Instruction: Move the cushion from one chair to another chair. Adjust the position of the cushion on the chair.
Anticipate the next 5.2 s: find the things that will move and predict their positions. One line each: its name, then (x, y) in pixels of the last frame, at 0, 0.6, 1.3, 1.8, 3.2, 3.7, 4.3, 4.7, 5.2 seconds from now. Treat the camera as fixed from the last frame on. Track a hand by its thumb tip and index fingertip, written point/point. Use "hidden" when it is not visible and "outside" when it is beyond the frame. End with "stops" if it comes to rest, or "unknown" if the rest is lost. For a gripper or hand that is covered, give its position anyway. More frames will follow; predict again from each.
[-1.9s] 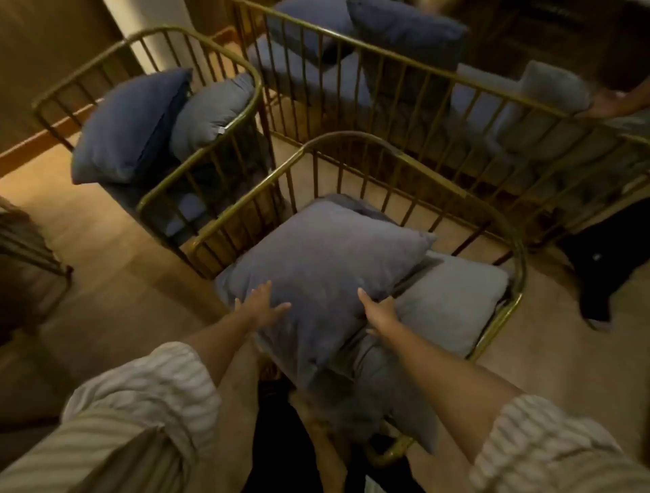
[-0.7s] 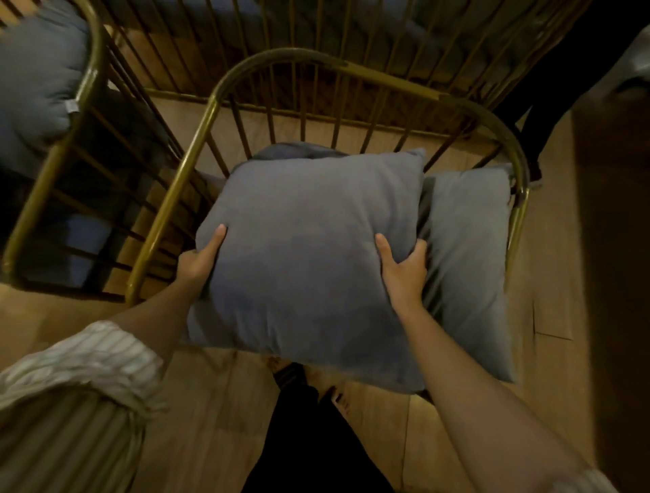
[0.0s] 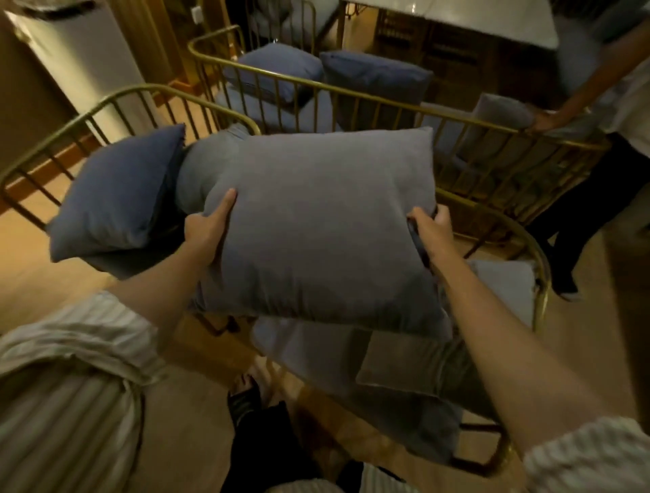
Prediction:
large blue-gray cushion: (325, 229) (167, 164) (157, 169) (201, 179) stops
light gray cushion: (462, 335) (462, 335) (462, 335) (462, 335) (463, 326) (409, 304) (375, 319) (372, 321) (371, 325)
left hand: (233, 187)/(223, 217) (30, 104)/(42, 133) (157, 163)/(136, 144) (314, 247)/(305, 236) (501, 257)/(472, 257) (392, 224)/(368, 233) (348, 280)/(330, 270) (342, 288)/(325, 278) (334, 299)/(321, 283)
right hand: (411, 210)/(422, 206) (207, 123)/(218, 121) (250, 184)/(264, 177) (429, 303)/(441, 299) (485, 383)/(504, 420) (495, 318)/(502, 334) (435, 312)/(445, 333) (431, 330)/(443, 355) (428, 335)/(436, 350)

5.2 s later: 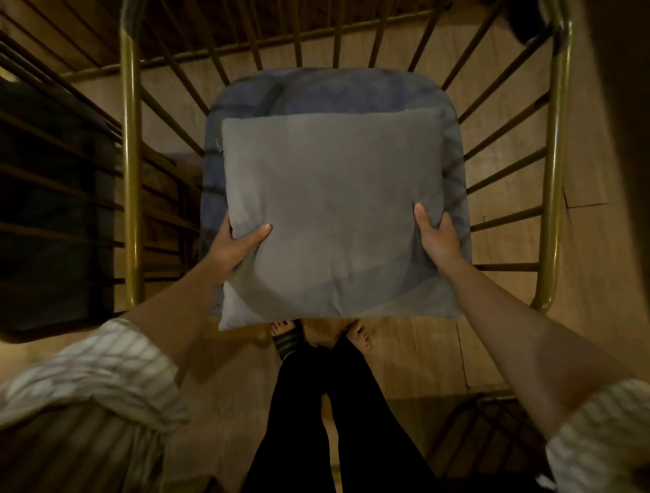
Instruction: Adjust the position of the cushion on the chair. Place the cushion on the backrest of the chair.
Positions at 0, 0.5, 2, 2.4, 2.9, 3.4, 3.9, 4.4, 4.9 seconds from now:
left hand: (271, 224)/(242, 206) (270, 233)/(241, 208) outside outside outside outside outside outside outside
right hand: (416, 203)/(429, 210) (410, 215)/(443, 215) outside outside outside outside outside outside outside

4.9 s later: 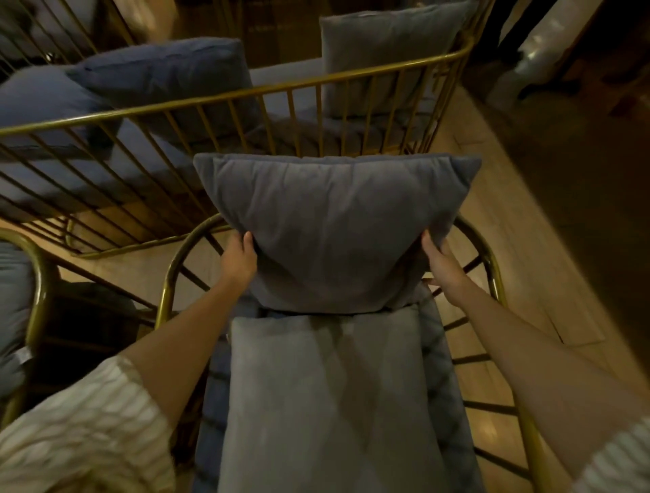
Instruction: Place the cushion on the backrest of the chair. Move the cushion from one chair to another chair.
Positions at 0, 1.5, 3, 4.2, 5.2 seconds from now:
large blue-gray cushion: (335, 229) (319, 222) stops
large blue cushion: outside outside outside outside (102, 401)
left hand: (249, 230)/(245, 226) (187, 353)/(147, 306) outside outside outside
right hand: (423, 227)/(431, 228) (283, 323)/(308, 276) outside outside outside

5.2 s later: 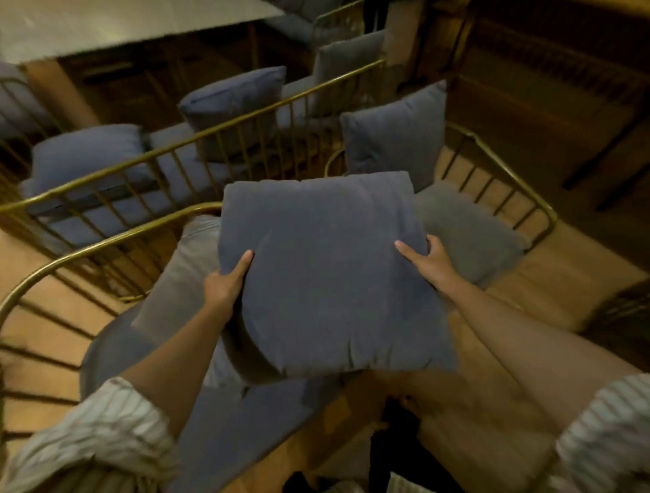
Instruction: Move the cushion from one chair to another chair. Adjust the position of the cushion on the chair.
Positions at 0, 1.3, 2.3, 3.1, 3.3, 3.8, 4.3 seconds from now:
large blue cushion: (330, 274) (418, 237) (427, 228) stops
gray cushion with white tag: (188, 295) (188, 295) (188, 295) (218, 287) (215, 287) (209, 315) (191, 368)
left hand: (252, 251)/(242, 266) (364, 222)/(351, 222) (165, 348)/(169, 349) (189, 344)/(190, 352) (189, 332)/(199, 338) (152, 354)/(174, 365) (116, 402)/(122, 421)
right hand: (395, 242)/(413, 236) (465, 208)/(471, 203) (288, 296)/(287, 292) (223, 248)/(242, 230) (218, 246)/(243, 226) (219, 264)/(245, 259) (236, 316)/(254, 311)

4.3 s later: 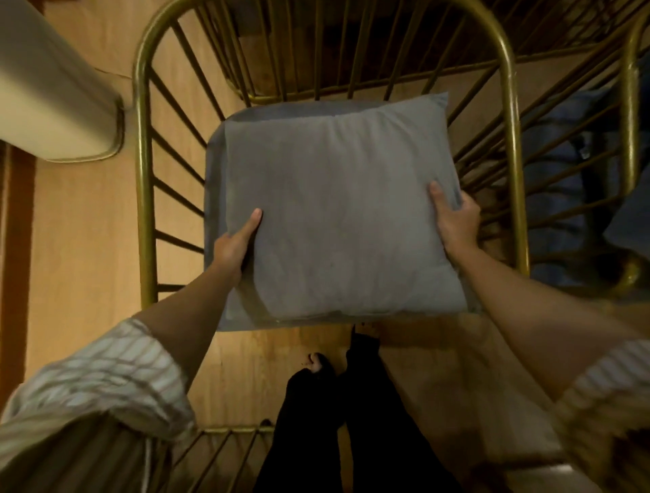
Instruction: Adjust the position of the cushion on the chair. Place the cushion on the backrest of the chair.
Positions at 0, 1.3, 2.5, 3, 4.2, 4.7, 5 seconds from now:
large blue cushion: (634, 219) (634, 219) (634, 219) (614, 209) (546, 78) (369, 67) (333, 10)
gray cushion with white tag: (340, 213) (329, 237) (324, 246) stops
left hand: (263, 209)/(252, 228) (281, 285)/(240, 269) outside outside outside outside outside
right hand: (431, 181)/(440, 185) (422, 260)/(437, 261) outside outside outside outside outside

